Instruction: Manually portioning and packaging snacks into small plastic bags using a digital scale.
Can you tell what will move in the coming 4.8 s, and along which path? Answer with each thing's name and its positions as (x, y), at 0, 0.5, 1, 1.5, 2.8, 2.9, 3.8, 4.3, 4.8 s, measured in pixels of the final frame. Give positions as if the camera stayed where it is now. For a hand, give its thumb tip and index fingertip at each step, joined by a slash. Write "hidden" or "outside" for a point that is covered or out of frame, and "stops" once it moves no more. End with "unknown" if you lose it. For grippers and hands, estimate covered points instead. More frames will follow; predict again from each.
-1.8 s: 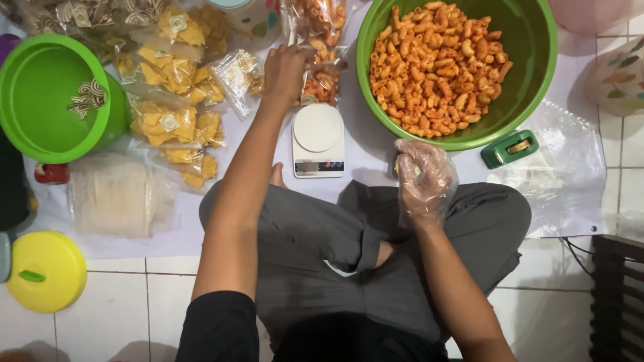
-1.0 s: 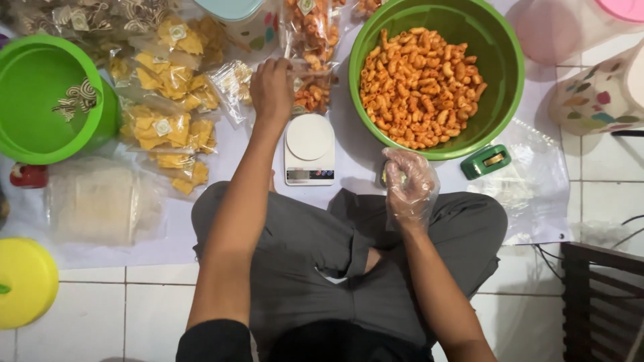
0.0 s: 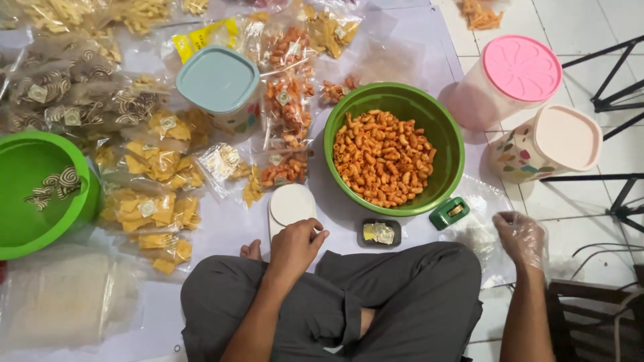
small clear plastic bag: hidden hidden (485, 235) (499, 235) (324, 185) (324, 185) (345, 201) (351, 231) (342, 217)
left hand: (323, 235)/(320, 233) (329, 236)/(324, 236) (327, 236)/(320, 234) (329, 241)/(324, 234) (295, 196)/(296, 194) (295, 195)/(293, 197) (339, 224)/(336, 219) (348, 230)/(342, 223) (326, 213)/(319, 211)
right hand: (493, 216)/(499, 216) (505, 248)/(507, 245) (475, 242)/(472, 219) (513, 226)/(511, 224) (358, 236)/(365, 230) (360, 233)/(364, 228) (347, 212)/(359, 223) (351, 211)/(362, 223) (351, 208)/(360, 211)

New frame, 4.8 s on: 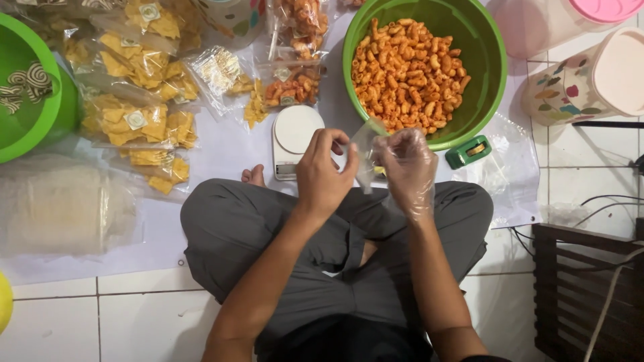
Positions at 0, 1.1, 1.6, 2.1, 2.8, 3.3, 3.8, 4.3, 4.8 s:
small clear plastic bag: (368, 151) (365, 143) (366, 156) (368, 149) (371, 137) (424, 72) (406, 91) (399, 82) (399, 84)
left hand: (352, 145)/(345, 141) (351, 157)/(345, 123) (347, 163)/(350, 148) (352, 136)/(349, 137) (350, 129)/(350, 127) (401, 71)/(407, 56) (387, 86)/(387, 80) (379, 77)/(378, 69) (379, 76)/(378, 67)
right hand: (377, 141)/(388, 145) (370, 161)/(373, 140) (381, 159)/(384, 149) (372, 153)/(394, 133) (421, 120)/(425, 111) (382, 118)/(389, 110) (392, 139)/(405, 132) (447, 120)/(445, 108) (421, 135)/(426, 125)

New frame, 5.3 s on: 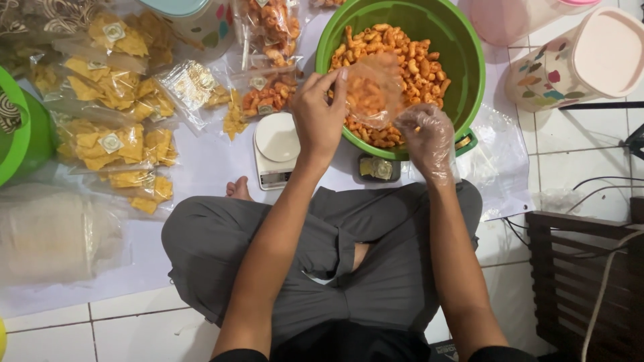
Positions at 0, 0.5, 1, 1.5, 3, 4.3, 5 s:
small clear plastic bag: (373, 93) (374, 101) (363, 102) (365, 105) (375, 111) (375, 110) (369, 111)
left hand: (343, 75)/(345, 70) (353, 85)/(350, 76) (340, 82)/(339, 76) (346, 89)/(345, 79) (350, 96)/(354, 85) (351, 96)/(352, 85) (351, 94)/(350, 89)
right hand: (395, 122)/(398, 121) (389, 120)/(403, 106) (376, 141)/(394, 115) (376, 144)/(391, 132) (424, 87)/(422, 78) (394, 95)/(393, 78) (377, 113)/(364, 93)

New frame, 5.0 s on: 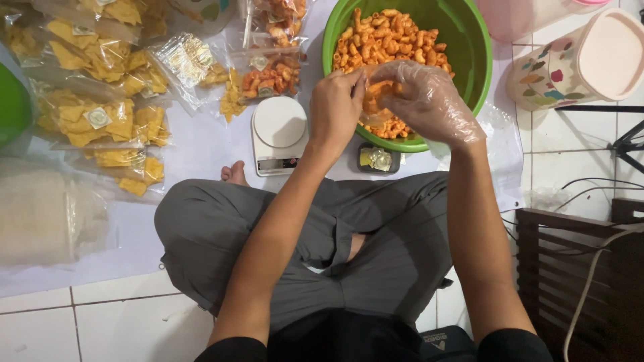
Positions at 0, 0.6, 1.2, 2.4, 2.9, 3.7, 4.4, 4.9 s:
small clear plastic bag: (379, 99) (383, 96) (408, 63) (386, 94) (402, 95) (397, 99) (395, 106) (395, 106)
left hand: (361, 80)/(360, 74) (358, 78)/(356, 63) (388, 125)/(376, 64) (385, 79)/(355, 66) (370, 90)/(373, 80) (368, 94)/(370, 81) (373, 98)/(375, 86) (374, 96)/(375, 85)
right hand: (390, 101)/(378, 78) (386, 127)/(390, 82) (471, 64)/(471, 54) (384, 129)/(395, 124) (445, 81)/(445, 74) (403, 130)/(404, 119) (406, 102)/(405, 89) (407, 110)/(408, 94)

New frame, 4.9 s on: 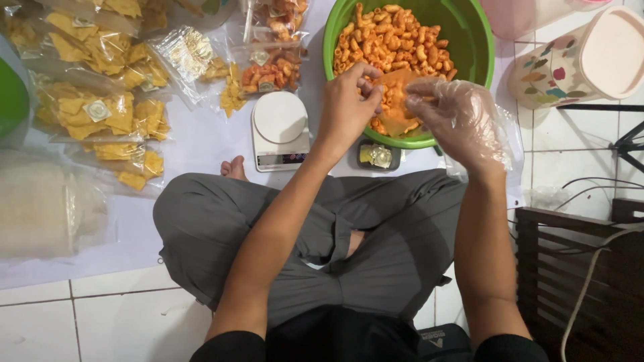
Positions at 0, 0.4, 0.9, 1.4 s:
small clear plastic bag: (397, 103) (402, 100) (388, 76) (365, 89)
left hand: (377, 93)/(378, 81) (377, 93)/(379, 75) (373, 109)/(389, 80) (343, 125)/(342, 92)
right hand: (410, 106)/(411, 91) (394, 133)/(409, 96) (402, 108)/(409, 98) (390, 110)/(393, 108)

